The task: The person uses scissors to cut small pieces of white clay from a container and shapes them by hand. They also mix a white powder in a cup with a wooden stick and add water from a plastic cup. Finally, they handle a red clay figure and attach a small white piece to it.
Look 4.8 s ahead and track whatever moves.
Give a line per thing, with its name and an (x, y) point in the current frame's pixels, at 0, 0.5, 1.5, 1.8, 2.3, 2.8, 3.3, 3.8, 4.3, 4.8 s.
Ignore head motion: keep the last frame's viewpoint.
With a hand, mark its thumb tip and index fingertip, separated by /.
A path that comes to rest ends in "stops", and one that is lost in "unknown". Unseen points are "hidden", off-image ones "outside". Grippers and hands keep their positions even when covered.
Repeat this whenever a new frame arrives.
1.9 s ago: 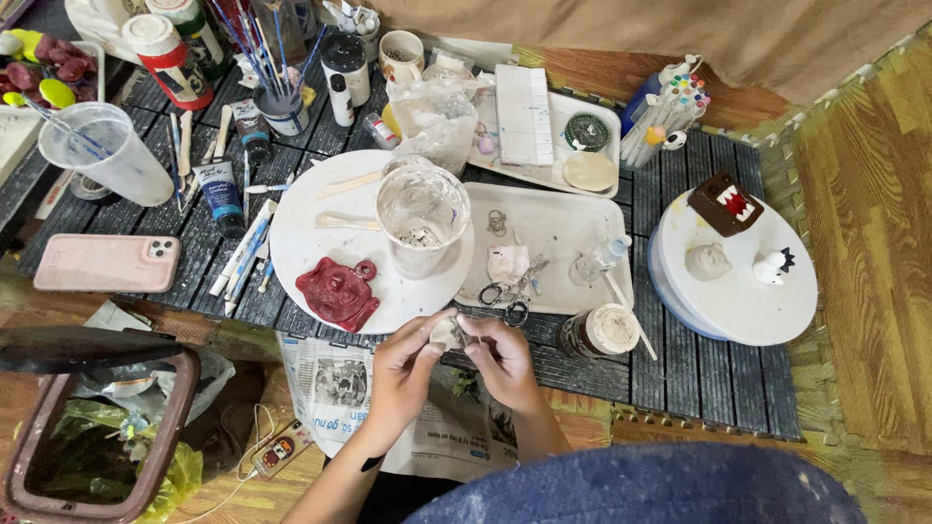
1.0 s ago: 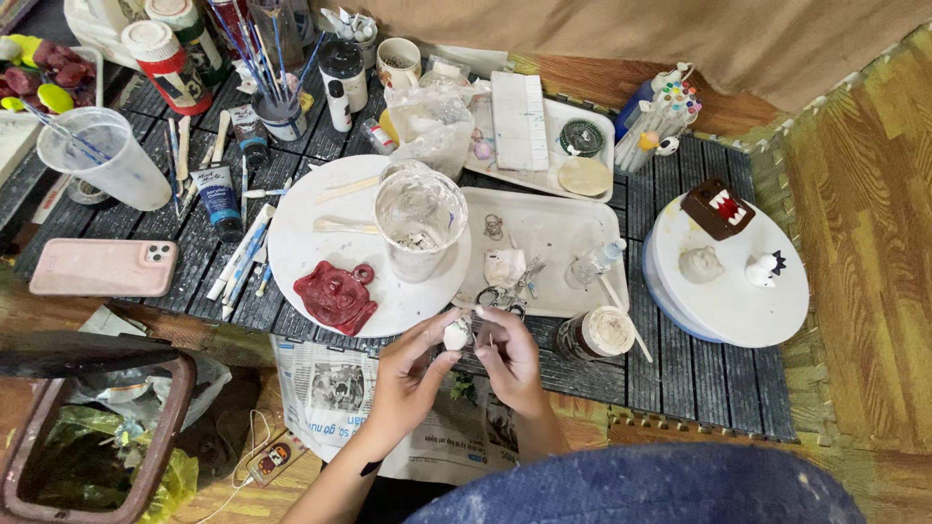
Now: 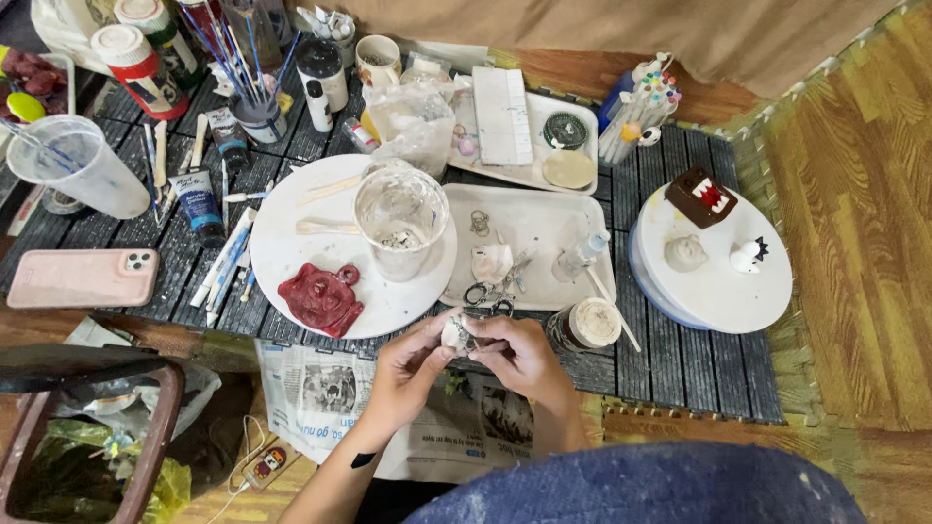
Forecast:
small white clay figure: (456, 335) (454, 339) (443, 339) (441, 346) (433, 332) (435, 331) (425, 334) (428, 334) (419, 330) (416, 331)
thin sculpting tool: hidden hidden hidden hidden hidden hidden hidden hidden (442, 329) (458, 308)
left hand: (451, 351)/(459, 314) (448, 356)/(457, 315) (439, 358)/(443, 318) (440, 363)/(446, 321) (425, 348)/(438, 315) (424, 345)/(438, 310) (419, 346)/(431, 310) (420, 352)/(433, 315) (412, 345)/(424, 309) (410, 346)/(420, 311)
right hand: (472, 352)/(470, 328) (468, 354)/(466, 329) (455, 350)/(455, 323) (459, 340)/(461, 332) (456, 348)/(456, 331) (455, 348)/(453, 325) (446, 338)/(446, 328) (450, 335)/(450, 323) (445, 342)/(442, 318) (456, 318)/(456, 310)

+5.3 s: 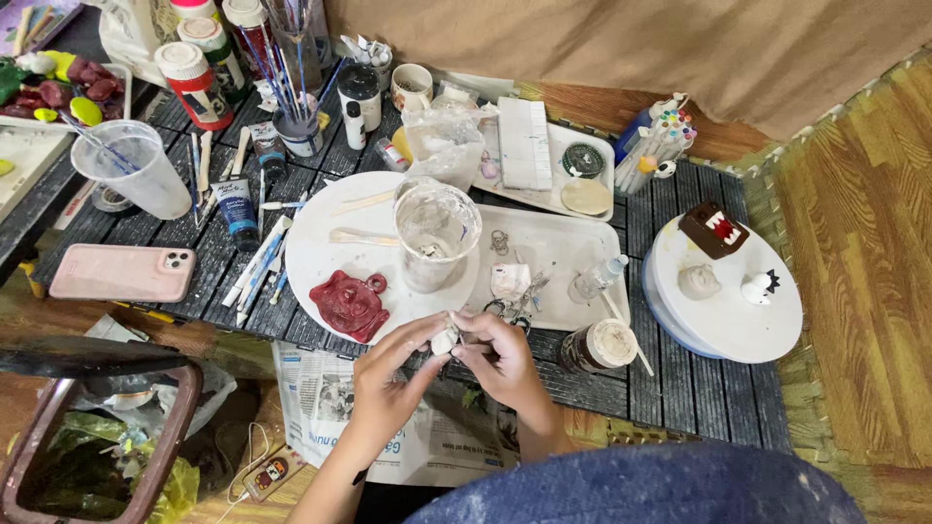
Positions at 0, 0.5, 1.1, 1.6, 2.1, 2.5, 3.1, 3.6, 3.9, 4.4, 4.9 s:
left hand: (447, 358)/(441, 321) (451, 363)/(445, 330) (439, 356)/(441, 318) (434, 353)/(444, 324) (434, 350)/(444, 325) (431, 344)/(447, 327) (430, 355)/(441, 332) (423, 347)/(434, 327) (428, 352)/(439, 333) (428, 358)/(435, 332) (432, 366)/(439, 336)
right hand: (456, 347)/(458, 327) (460, 349)/(459, 331) (459, 354)/(456, 323) (465, 352)/(463, 321) (460, 355)/(461, 330) (457, 356)/(457, 332) (457, 367)/(458, 341) (453, 364)/(453, 338) (454, 354)/(457, 344) (452, 362)/(446, 333) (457, 350)/(447, 332)

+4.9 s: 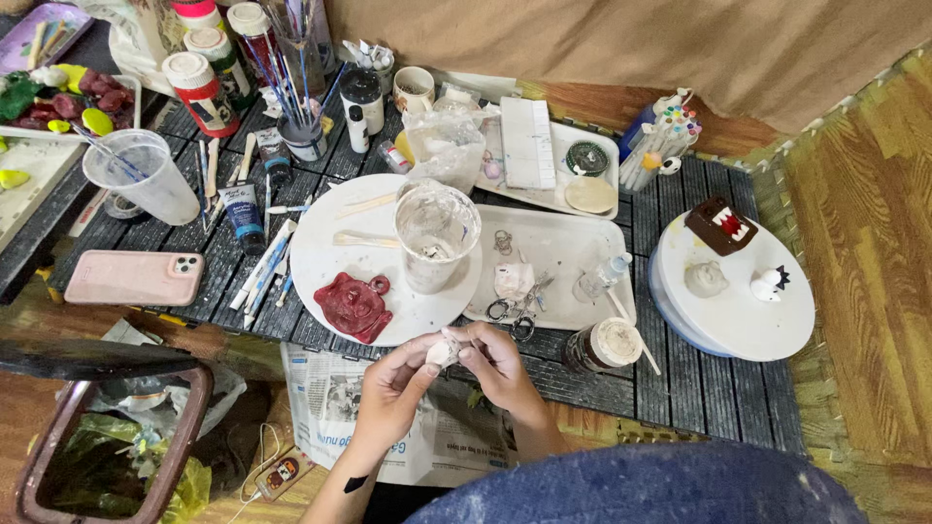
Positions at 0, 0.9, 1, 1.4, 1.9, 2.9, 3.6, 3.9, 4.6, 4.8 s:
left hand: (434, 368)/(440, 338) (429, 369)/(429, 330) (425, 368)/(427, 328) (426, 363)/(429, 325) (431, 358)/(436, 322) (433, 359)/(433, 324) (432, 351)/(434, 320) (439, 356)/(441, 323) stops

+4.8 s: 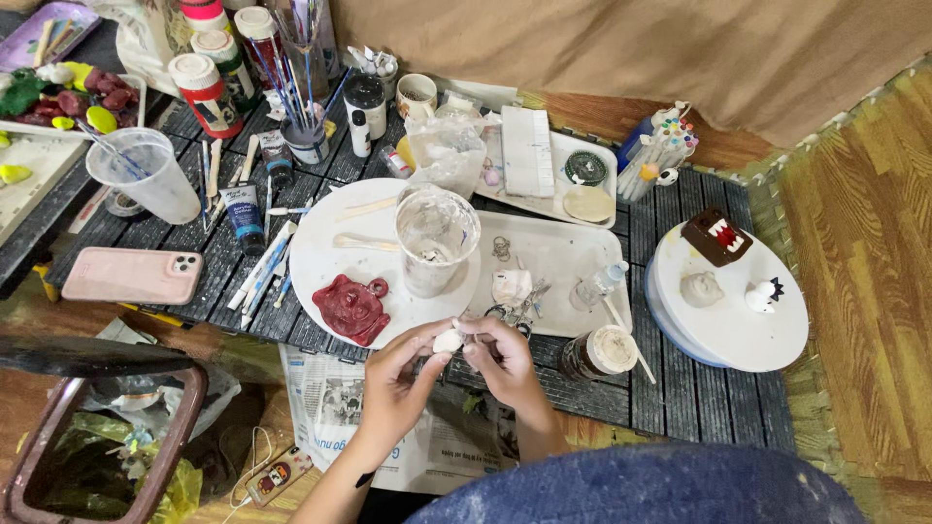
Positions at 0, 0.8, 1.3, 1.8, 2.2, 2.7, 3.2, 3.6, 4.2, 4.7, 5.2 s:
small white clay figure: (447, 341) (434, 343) (431, 339) (419, 332) (432, 344) (430, 344) (421, 341) (394, 317) (357, 282) (357, 292) (371, 289)
clay-smeared clear plastic cup: (437, 239) (437, 239) (437, 239) (437, 239) (437, 239) (437, 239) (437, 239) (436, 235) (425, 303) (427, 312) (435, 317)
thin sculpting tool: hidden (455, 345) (453, 346) (445, 350) (447, 349) (447, 350) (485, 322) (501, 325) (529, 332) (535, 333) (555, 349)
left hand: (446, 357)/(447, 324) (429, 356)/(436, 324) (426, 355)/(433, 325) (420, 348)/(420, 314) (433, 360)/(430, 328) (435, 363)/(425, 325) (428, 356)/(424, 324) (408, 307)/(379, 256) (394, 279)/(378, 264) (429, 298)/(394, 264) (426, 298)/(410, 270)
right hand: (465, 344)/(457, 321) (456, 349)/(447, 323) (454, 342)/(447, 327) (452, 343)/(451, 339) (444, 356)/(440, 325) (447, 362)/(438, 326) (473, 329)/(467, 308) (460, 278)/(464, 243) (516, 328)/(526, 319) (519, 327)/(524, 314) (543, 339)/(551, 339)

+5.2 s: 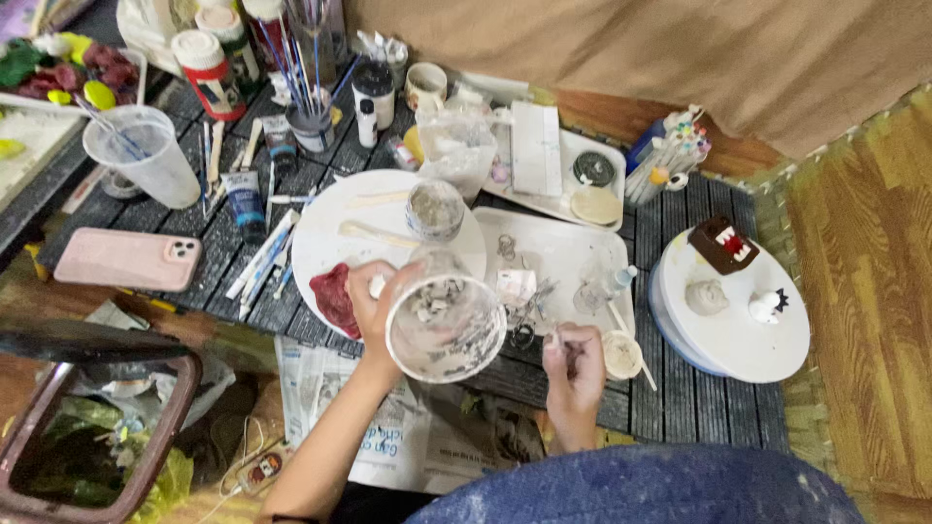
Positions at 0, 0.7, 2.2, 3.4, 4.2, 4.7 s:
small white clay figure: (377, 285) (391, 271) (395, 272) (378, 286) (433, 221) (448, 231)
clay-smeared clear plastic cup: (443, 317) (449, 300) (455, 291) (476, 248) stops
metal scissors: (526, 313) (526, 313) (526, 313) (520, 313) (573, 306) (522, 292)
thin sculpting tool: (561, 352) (537, 356) (545, 314) (544, 282) (575, 296) (575, 296)
left hand: (432, 296)/(418, 268) (454, 323)/(429, 269) (467, 321)/(432, 274) (393, 293)/(375, 261) (437, 239)/(425, 204) (452, 252)/(447, 218)
right hand: (549, 342)/(557, 342) (526, 357)/(535, 351) (537, 336)/(538, 306) (504, 337)/(533, 306) (550, 323)/(527, 298) (521, 285)/(472, 309)

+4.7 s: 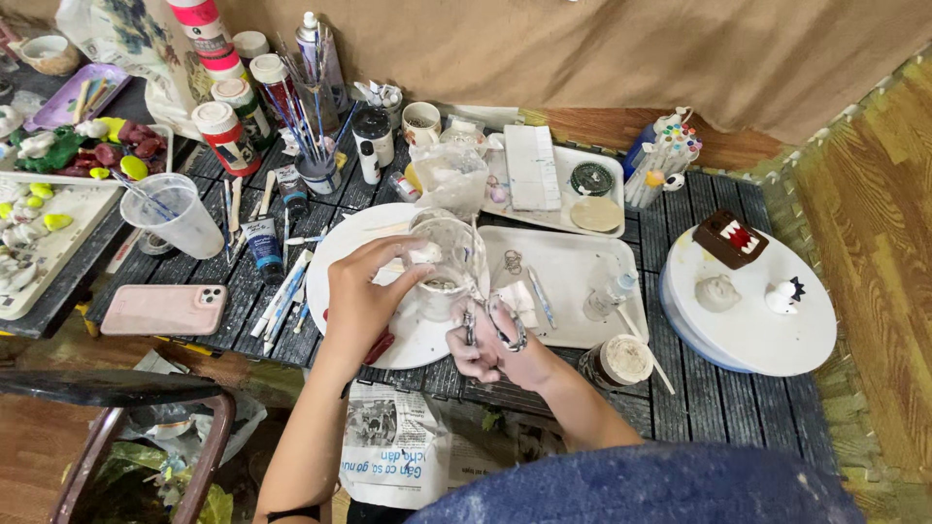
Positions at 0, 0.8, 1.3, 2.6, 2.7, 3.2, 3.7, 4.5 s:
metal scissors: (482, 298) (461, 297) (456, 290) (457, 294) (457, 290) (458, 297) (461, 291) (445, 301)
right hand: (499, 297)/(459, 326) (453, 308)/(457, 324) (467, 280)/(447, 324) (467, 292)/(452, 329) (471, 283)/(451, 326) (471, 285)/(456, 330) (478, 286)/(454, 324) (463, 306)/(433, 340)

